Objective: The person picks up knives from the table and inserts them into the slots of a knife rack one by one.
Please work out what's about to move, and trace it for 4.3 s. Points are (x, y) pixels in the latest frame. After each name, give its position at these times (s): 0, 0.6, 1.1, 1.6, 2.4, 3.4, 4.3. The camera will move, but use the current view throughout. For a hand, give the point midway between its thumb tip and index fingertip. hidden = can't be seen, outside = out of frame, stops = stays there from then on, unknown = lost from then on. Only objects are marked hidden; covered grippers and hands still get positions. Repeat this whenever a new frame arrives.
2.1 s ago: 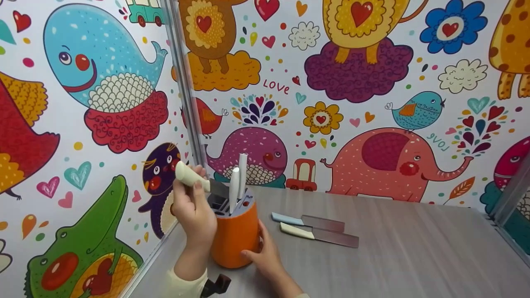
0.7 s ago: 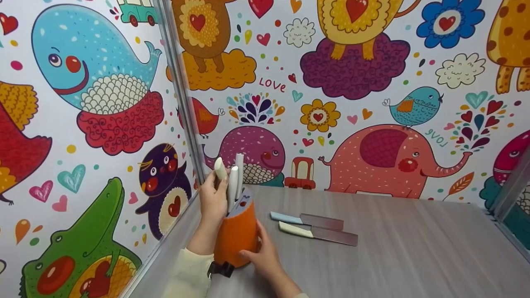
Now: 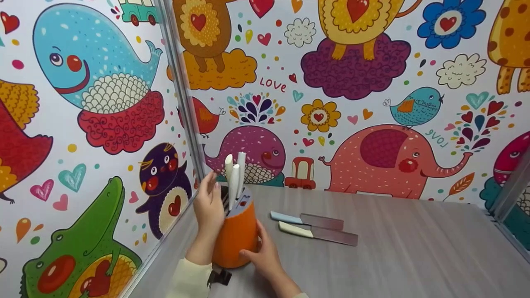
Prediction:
cream-handled cleaver: (313, 233) (313, 233) (313, 233) (317, 234) (318, 241) (299, 224) (271, 234)
left hand: (215, 182) (213, 206) stops
right hand: (248, 236) (249, 237) (260, 236) (294, 236) (303, 239) (296, 215) (265, 225)

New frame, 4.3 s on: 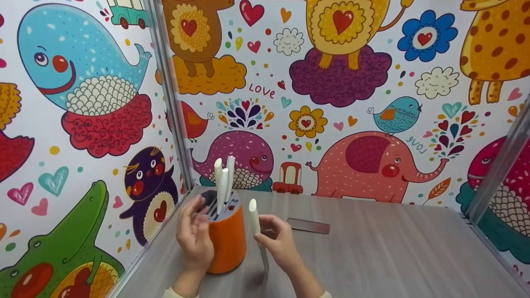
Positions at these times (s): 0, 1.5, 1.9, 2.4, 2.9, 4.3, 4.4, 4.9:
cream-handled cleaver: (259, 238) (242, 235) (230, 231) (211, 228) (191, 226) (194, 193) (194, 193) (197, 188)
left hand: (200, 212) (244, 218) (233, 215) (208, 208) (178, 210) (184, 181) (183, 180) (189, 171)
right hand: (254, 229) (242, 234) (251, 233) (249, 237) (237, 239) stops

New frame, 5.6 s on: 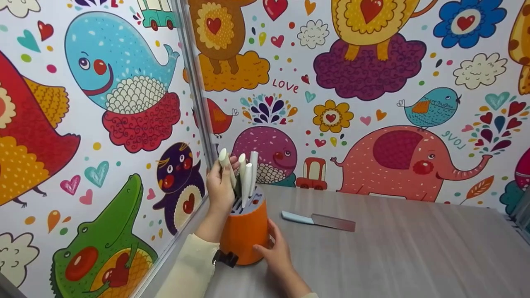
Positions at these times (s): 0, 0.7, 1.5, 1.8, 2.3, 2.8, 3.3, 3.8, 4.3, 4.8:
cream-handled cleaver: (232, 177) (232, 171) (240, 170) stops
blue-handled cleaver: (315, 219) (315, 219) (315, 219) (315, 219) (315, 219) (315, 219) (315, 219) (315, 219) (314, 227) (318, 242)
left hand: (229, 162) (233, 167) (237, 172) (229, 176) (223, 205) (227, 205) stops
right hand: (260, 233) (260, 233) (260, 233) (260, 233) (261, 234) (261, 235) (285, 228) (295, 227) (301, 235) (301, 244)

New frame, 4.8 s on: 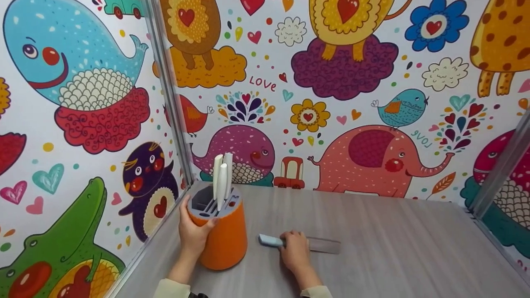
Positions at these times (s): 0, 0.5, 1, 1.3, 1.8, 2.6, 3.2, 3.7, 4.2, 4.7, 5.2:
blue-handled cleaver: (296, 243) (292, 236) (286, 226) (284, 225) (274, 227) (251, 235) (242, 236) (242, 235) (233, 232) (213, 228) (187, 210)
left hand: (203, 208) (203, 208) (203, 209) (203, 209) (189, 206) (230, 214) (245, 220) (245, 220) (237, 217) (212, 209) (180, 191)
right hand: (280, 244) (279, 232) (280, 219) (279, 217) (270, 218) (247, 227) (239, 232) (240, 231) (251, 227) (240, 239) (239, 239)

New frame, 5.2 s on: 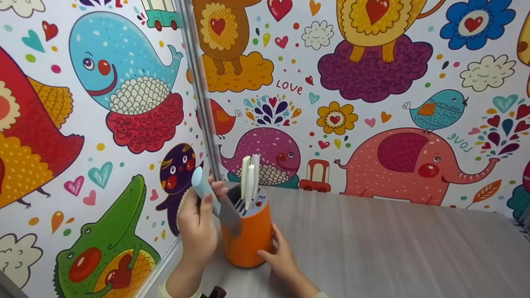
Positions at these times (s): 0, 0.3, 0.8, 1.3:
blue-handled cleaver: (219, 205) (214, 191) (225, 180) (226, 178)
left hand: (211, 188) (207, 177) (224, 167) (226, 165)

